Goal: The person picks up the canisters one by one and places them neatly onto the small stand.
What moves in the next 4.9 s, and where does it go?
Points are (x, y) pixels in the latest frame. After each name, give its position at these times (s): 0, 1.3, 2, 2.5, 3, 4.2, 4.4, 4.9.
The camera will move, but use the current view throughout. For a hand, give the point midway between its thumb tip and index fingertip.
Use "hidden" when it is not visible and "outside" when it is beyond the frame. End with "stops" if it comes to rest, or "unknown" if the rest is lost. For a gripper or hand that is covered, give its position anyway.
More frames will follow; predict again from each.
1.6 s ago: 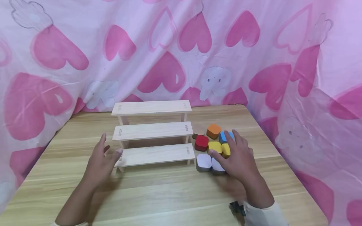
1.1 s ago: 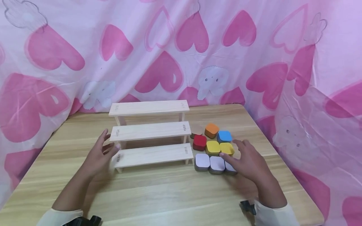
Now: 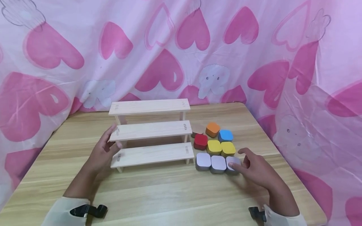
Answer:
lavender square canister: (233, 164) (233, 164) (233, 165) (233, 165) (234, 165) (241, 157) (238, 151) (225, 137)
right hand: (234, 160) (234, 168) (233, 169) (234, 169) (235, 168) (244, 162) (242, 155) (229, 140)

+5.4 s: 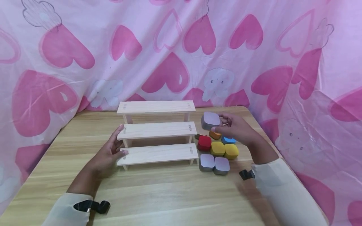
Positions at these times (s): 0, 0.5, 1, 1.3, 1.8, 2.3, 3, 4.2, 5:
lavender square canister: (210, 121) (187, 113) (157, 103) (148, 100) (136, 99) (133, 102) stops
right hand: (213, 124) (189, 115) (158, 107) (149, 103) (136, 102) (132, 104) (133, 105) (153, 100) (187, 131)

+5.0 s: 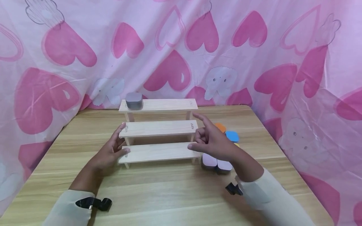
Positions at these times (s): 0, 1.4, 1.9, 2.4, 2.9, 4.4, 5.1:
lavender square canister: (224, 166) (224, 166) (224, 166) (224, 164) (224, 164) (230, 158) (227, 147)
right hand: (190, 129) (225, 161) (225, 165) (224, 167) (224, 168) (231, 161) (229, 150)

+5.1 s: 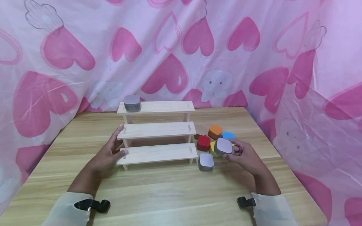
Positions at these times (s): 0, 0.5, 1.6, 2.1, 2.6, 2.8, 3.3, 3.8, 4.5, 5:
lavender square canister: (223, 147) (221, 135) (181, 109) (171, 102) (161, 100) (159, 100) stops
right hand: (225, 150) (222, 137) (181, 110) (170, 103) (160, 101) (159, 101) (158, 102) (158, 103) (159, 102) (166, 101)

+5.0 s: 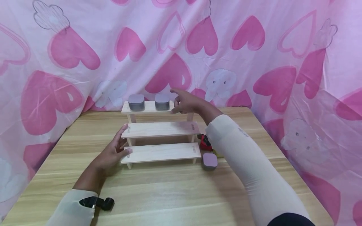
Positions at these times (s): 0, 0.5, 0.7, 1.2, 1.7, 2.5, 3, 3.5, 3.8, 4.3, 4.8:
right hand: (170, 100) (178, 102) (179, 108) (185, 133) (198, 149) (210, 159) (209, 160) (210, 162) stops

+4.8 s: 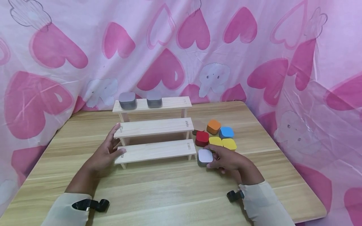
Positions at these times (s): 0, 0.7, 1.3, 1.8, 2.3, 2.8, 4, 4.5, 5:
lavender square canister: (205, 158) (206, 154) (208, 144) (210, 135) (205, 121) (194, 105) (179, 97) stops
right hand: (205, 161) (206, 157) (209, 145) (211, 136) (206, 121) (194, 105) (180, 99) stops

